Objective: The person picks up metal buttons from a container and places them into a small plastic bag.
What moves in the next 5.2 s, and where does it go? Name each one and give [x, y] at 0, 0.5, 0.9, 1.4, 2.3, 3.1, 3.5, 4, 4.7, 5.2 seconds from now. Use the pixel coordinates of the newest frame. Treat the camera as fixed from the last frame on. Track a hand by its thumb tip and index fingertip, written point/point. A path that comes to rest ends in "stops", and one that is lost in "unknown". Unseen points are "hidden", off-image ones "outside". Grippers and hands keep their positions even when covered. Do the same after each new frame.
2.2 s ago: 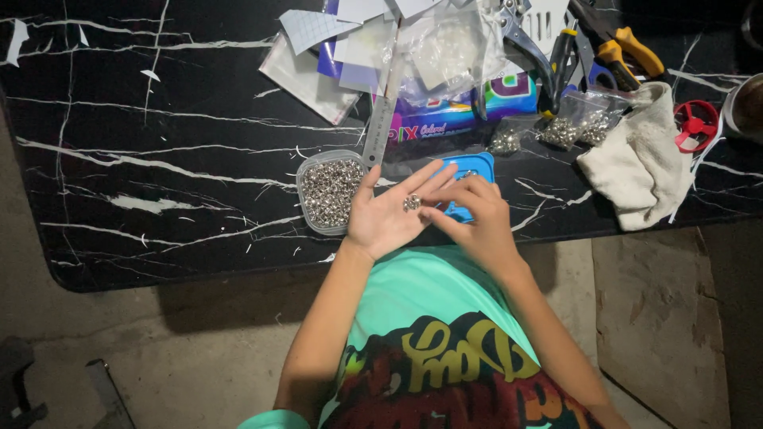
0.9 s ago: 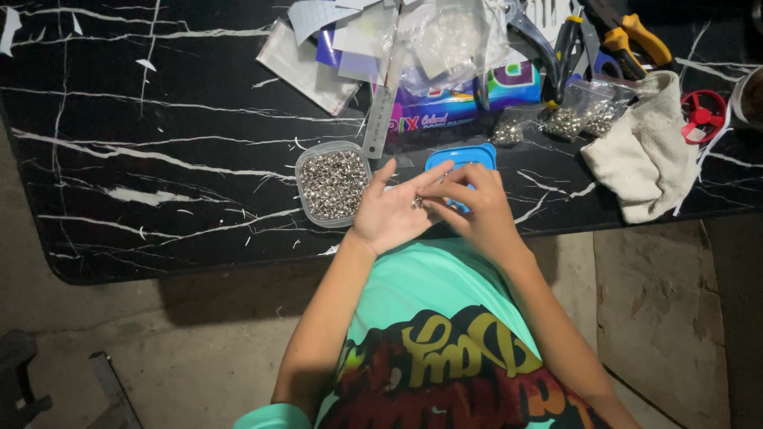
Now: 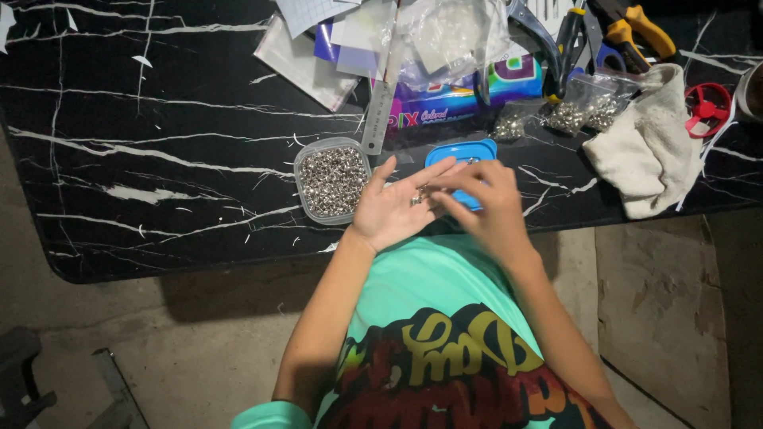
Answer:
handful of metal buttons: hidden hidden hidden hidden hidden hidden hidden [321, 168] [386, 171] [399, 176]
left hand: [391, 154]/[455, 160] [384, 152]/[446, 155] [392, 153]/[455, 159] [380, 146]/[444, 145] [389, 151]/[448, 152] [329, 169]/[319, 148] [352, 183]/[333, 156] [315, 153]/[326, 153] [369, 140]/[409, 128] [389, 149]/[424, 138]
right hand: [439, 197]/[443, 179] [465, 181]/[475, 167] [429, 205]/[428, 188] [465, 186]/[468, 172] [421, 211]/[422, 192] [479, 167]/[479, 158] [480, 162]/[481, 156] [476, 163]/[474, 158] [401, 200]/[403, 178] [466, 168]/[468, 163]

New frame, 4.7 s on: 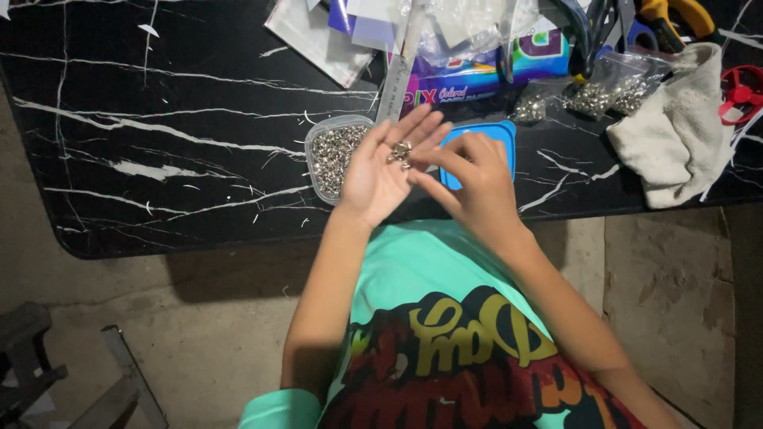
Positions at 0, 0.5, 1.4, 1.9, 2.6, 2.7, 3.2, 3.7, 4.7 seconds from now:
handful of metal buttons: [401, 154] [413, 159] [440, 163] [440, 167] [437, 165] [439, 165] [439, 167] [436, 164] hidden
left hand: [385, 120]/[427, 108] [404, 130]/[441, 120] [428, 132]/[469, 128] [431, 136]/[473, 135] [421, 133]/[464, 133] [421, 135]/[464, 134] [422, 133]/[469, 137] [420, 133]/[463, 133] [345, 130]/[359, 132]
right hand: [416, 184]/[420, 160] [484, 153]/[487, 147] [458, 172]/[467, 162] [469, 166]/[479, 158] [491, 153]/[494, 146] [481, 158]/[485, 145] [464, 163]/[468, 151] [459, 164]/[463, 145] [523, 144]/[521, 137]

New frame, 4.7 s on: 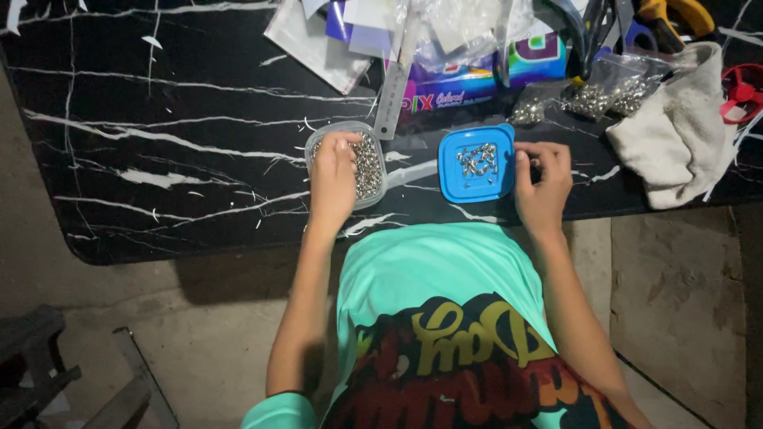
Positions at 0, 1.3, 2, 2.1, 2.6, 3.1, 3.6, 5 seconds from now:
small clear plastic bag of buttons: [531, 108] [531, 108] [531, 108] [531, 108] [531, 108] [531, 108] [531, 108] [509, 172]
left hand: [343, 143]/[357, 145] [376, 173]/[352, 146] [381, 186]/[359, 161] [388, 187]/[367, 160] [391, 183]/[375, 151] [389, 176]/[377, 146] [387, 172]/[376, 145] [522, 162]/[513, 157]
right hand: [520, 153]/[518, 146] [521, 173]/[521, 167] [515, 182]/[520, 175] [516, 178]/[521, 175] [574, 191]/[573, 193] [591, 177]/[601, 168] [544, 175]/[551, 167] [532, 171]/[537, 166]

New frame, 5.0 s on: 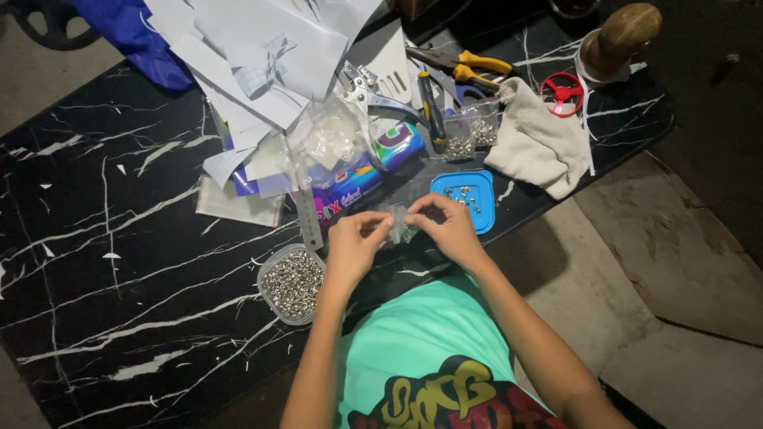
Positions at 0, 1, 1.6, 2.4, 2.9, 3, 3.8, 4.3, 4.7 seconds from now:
blue plastic lid: [463, 203] [463, 203] [463, 203] [450, 199] [460, 179] [455, 176] [455, 168] [443, 160] [444, 159]
small clear plastic bag of buttons: [399, 225] [408, 225] [405, 219] [405, 211] [398, 208] [399, 203] [401, 201] [398, 196] [399, 191]
left hand: [390, 220]/[388, 217] [416, 248]/[401, 198] [409, 229]/[404, 201] [413, 223]/[402, 197] [409, 216]/[394, 192] [414, 215]/[390, 184] [416, 210]/[400, 179] [414, 198]/[394, 171] [409, 197]/[394, 168]
right hand: [408, 220]/[412, 213] [415, 222]/[414, 219] [489, 198]/[500, 191] [472, 197]/[472, 186] [482, 179]/[483, 170] [479, 177]/[480, 166] [474, 173]/[483, 158] [458, 166]/[472, 150] [459, 168]/[473, 153]

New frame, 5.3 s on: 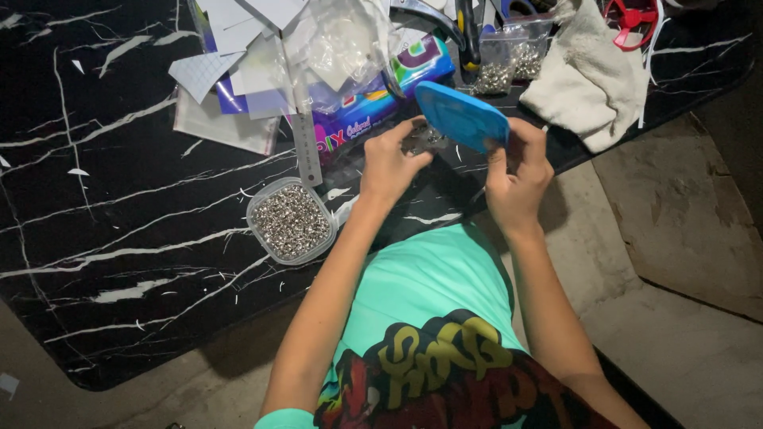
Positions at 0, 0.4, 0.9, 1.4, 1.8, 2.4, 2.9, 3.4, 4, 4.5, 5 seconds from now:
blue plastic lid: [463, 117] [530, 109] [523, 121] stops
small clear plastic bag of buttons: [422, 141] [421, 156] [404, 163] [401, 169] [400, 167] [403, 163] [402, 164] [402, 164] [409, 157] [416, 147] [430, 146]
left hand: [428, 153]/[423, 118] [424, 169]/[418, 138] [392, 183]/[382, 158] [379, 185]/[373, 164] [374, 186]/[371, 179] [376, 176]/[385, 166] [385, 174]/[380, 159] [371, 174]/[386, 169] [397, 160]/[381, 140] [404, 164]/[405, 150] [397, 163]/[410, 151]
right hand: [494, 140]/[508, 124] [547, 134]/[565, 123] [517, 147]/[568, 135] [422, 187]/[424, 151] [414, 182]/[414, 145] [414, 182]/[414, 145] [413, 183]/[412, 147] [412, 183]/[412, 148] [423, 160]/[418, 150] [429, 177]/[418, 150] [440, 176]/[429, 154]

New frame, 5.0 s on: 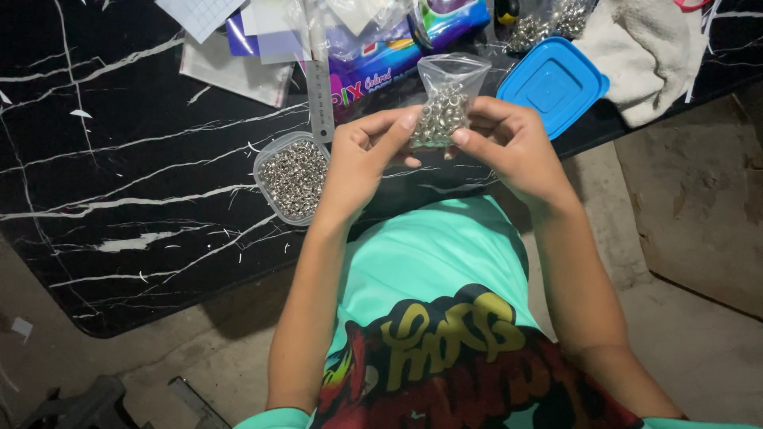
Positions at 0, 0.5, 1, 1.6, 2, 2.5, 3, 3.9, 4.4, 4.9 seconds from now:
small clear plastic bag of buttons: [446, 104] [448, 109] [449, 115] [447, 125] [441, 135] [415, 178] [386, 175] [387, 176] [384, 183] [383, 175]
left hand: [409, 120]/[425, 111] [412, 132]/[425, 116] [409, 136]/[423, 122] [411, 143]/[420, 122] [407, 149]/[412, 131] [402, 188]/[399, 177] [380, 183]/[378, 181] [384, 183]/[382, 183] [381, 182]/[379, 185] [372, 183]/[370, 185]
right hand: [455, 137]/[444, 114] [462, 141]/[448, 118] [464, 142]/[452, 123] [463, 149]/[456, 124] [453, 148]/[447, 125] [421, 180]/[410, 165] [433, 152]/[427, 129] [398, 172]/[394, 162] [390, 187]/[380, 166] [414, 155]/[410, 121]

